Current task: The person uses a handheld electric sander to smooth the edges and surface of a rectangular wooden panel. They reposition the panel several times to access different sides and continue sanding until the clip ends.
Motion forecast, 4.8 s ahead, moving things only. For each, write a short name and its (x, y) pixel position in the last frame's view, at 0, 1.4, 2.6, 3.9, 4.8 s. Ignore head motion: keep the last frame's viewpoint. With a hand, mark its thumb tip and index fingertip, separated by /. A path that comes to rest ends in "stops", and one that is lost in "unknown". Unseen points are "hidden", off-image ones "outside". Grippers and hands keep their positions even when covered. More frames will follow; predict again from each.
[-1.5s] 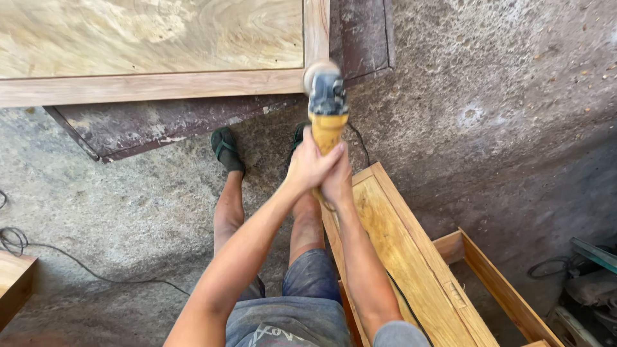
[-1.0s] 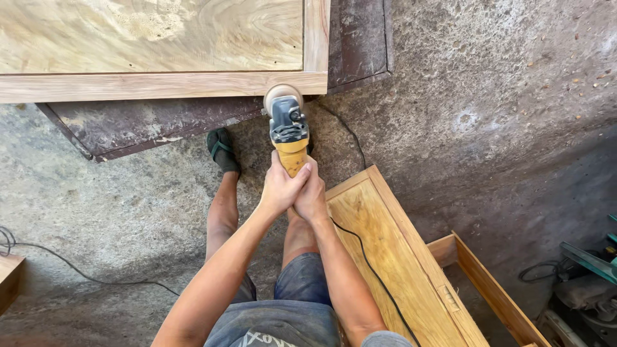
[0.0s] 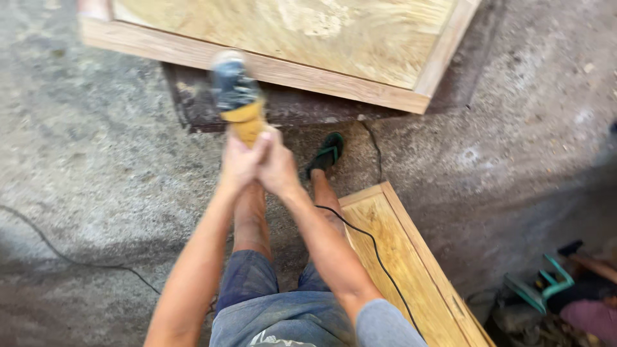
yellow and black electric sander: (242, 109) (355, 121) (428, 95) (423, 117) outside
rectangular framed wooden panel: (284, 27) (284, 27) (284, 27) outside outside
left hand: (272, 135)/(251, 116) (377, 148)/(354, 130) (441, 127)/(412, 113) (314, 78)/(296, 63) (174, 71)/(144, 41)
right hand: (251, 150)/(265, 128) (357, 156)/(367, 137) (419, 132)/(421, 127) (391, 157)/(408, 140) (215, 45)/(242, 18)

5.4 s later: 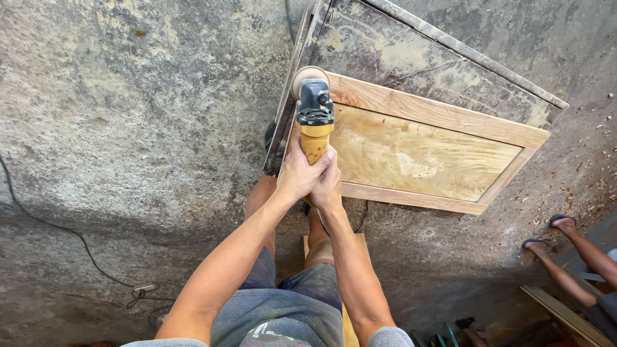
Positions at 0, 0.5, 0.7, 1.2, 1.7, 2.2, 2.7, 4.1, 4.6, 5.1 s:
yellow and black electric sander: (316, 127) (321, 123) (325, 113) (320, 113) (337, 129) (330, 121) (350, 135) (366, 140) (433, 165) (424, 168)
rectangular framed wooden panel: (410, 151) (410, 151) (410, 151) (404, 153) (397, 157) (402, 157) (403, 160) (425, 167) (437, 165) (433, 166)
left hand: (331, 156)/(304, 135) (336, 153)/(309, 134) (336, 146)/(310, 128) (287, 131)/(274, 111) (275, 138)/(264, 119) (268, 135)/(255, 116) (264, 134)/(251, 117) (286, 141)/(275, 107) (338, 168)/(339, 115) (332, 170)/(334, 115)
right hand: (309, 160)/(318, 145) (318, 157)/(320, 145) (311, 150)/(321, 139) (301, 148)/(323, 136) (314, 156)/(337, 148) (310, 151)/(332, 142) (332, 164)/(352, 156) (353, 169)/(371, 161) (409, 182)/(423, 178) (407, 188)/(419, 181)

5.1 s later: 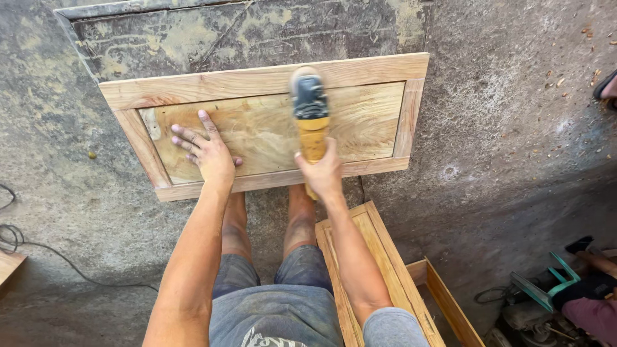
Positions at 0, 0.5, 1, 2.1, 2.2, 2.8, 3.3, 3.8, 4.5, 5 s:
yellow and black electric sander: (312, 123) (303, 127) (292, 128) (371, 113) (347, 109) (384, 104) (393, 115) (386, 112) (412, 98) (393, 116)
right hand: (296, 154)/(318, 138) (292, 157)/(313, 142) (288, 156)/(309, 139) (349, 141)/(368, 130) (334, 140)/(353, 126) (365, 134)/(381, 122) (373, 142)/(390, 130) (373, 141)/(388, 128) (391, 125)/(407, 116) (371, 142)/(394, 127)

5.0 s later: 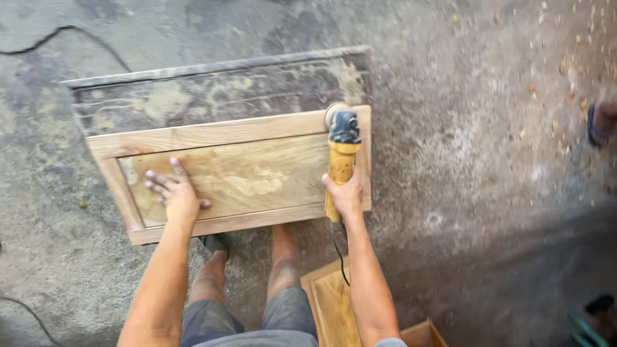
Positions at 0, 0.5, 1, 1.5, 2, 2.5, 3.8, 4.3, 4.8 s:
yellow and black electric sander: (343, 152) (235, 153) (164, 162) (152, 164) (141, 167) (172, 156) (126, 164) (201, 159) (114, 158)
rectangular framed wooden panel: (236, 175) (247, 155) (247, 155) (247, 155) (247, 155) (247, 155) (270, 153) (267, 153) (265, 152)
left hand: (211, 202)/(170, 158) (221, 180)/(202, 159) (165, 183)/(160, 163) (152, 186)/(147, 167) (145, 186)/(146, 169) (167, 184)/(160, 163) (159, 188)/(141, 175) (163, 188)/(141, 176) (157, 185)/(143, 176)
right hand: (323, 176)/(347, 162) (224, 183)/(244, 170) (172, 192)/(182, 177) (159, 190)/(171, 178) (147, 193)/(161, 178) (167, 188)/(185, 173) (125, 196)/(149, 179) (181, 187)/(206, 176) (113, 191)/(138, 174)

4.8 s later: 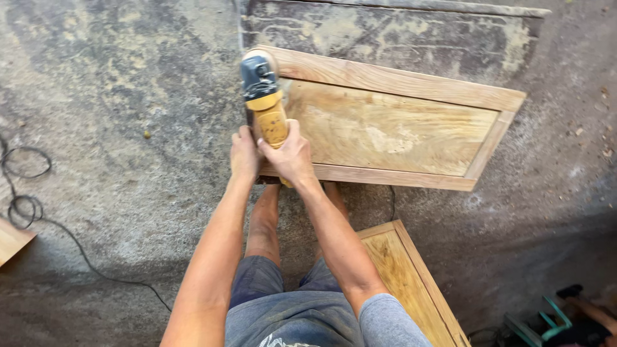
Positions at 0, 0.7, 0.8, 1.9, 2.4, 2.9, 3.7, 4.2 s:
yellow and black electric sander: (265, 104) (393, 129) (418, 134) (365, 122) (387, 120) (500, 128) (465, 161) (419, 194)
rectangular framed wooden panel: (378, 125) (384, 129) (387, 129) (380, 131) (355, 126) (348, 132) (365, 103) (370, 106)
left hand: (263, 143)/(248, 132) (277, 149)/(255, 132) (281, 149)/(258, 131) (277, 149)/(255, 133) (262, 151)/(236, 139) (260, 152)/(237, 149) (261, 131)/(239, 133) (262, 144)/(236, 143)
right hand: (261, 141)/(282, 126) (373, 156)/(390, 150) (391, 157)/(410, 151) (341, 147)/(361, 139) (374, 150)/(389, 138) (475, 147)/(482, 141) (444, 186)/(449, 176) (395, 219)/(404, 208)

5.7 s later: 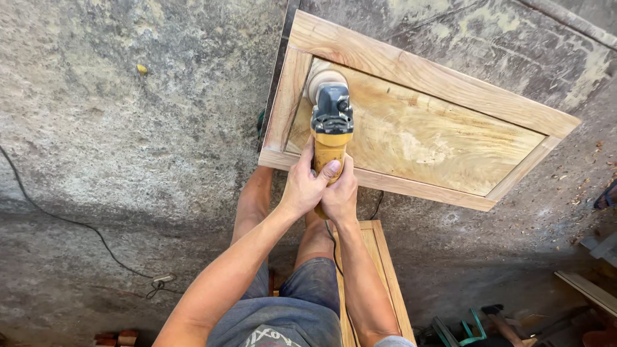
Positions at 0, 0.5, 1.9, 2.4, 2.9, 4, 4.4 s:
yellow and black electric sander: (332, 138) (333, 144) (315, 134) (317, 127) (324, 115) (306, 116) (294, 110)
left hand: (337, 163)/(315, 131) (351, 167)/(324, 145) (337, 144)/(321, 137) (338, 137)/(323, 130) (342, 132)/(321, 125) (327, 133)/(306, 124) (311, 131)/(289, 114)
right hand: (317, 168)/(332, 154) (324, 174)/(338, 152) (325, 163)/(327, 136) (327, 157)/(330, 131) (329, 154)/(337, 131) (309, 151)/(317, 131) (290, 139)/(301, 119)

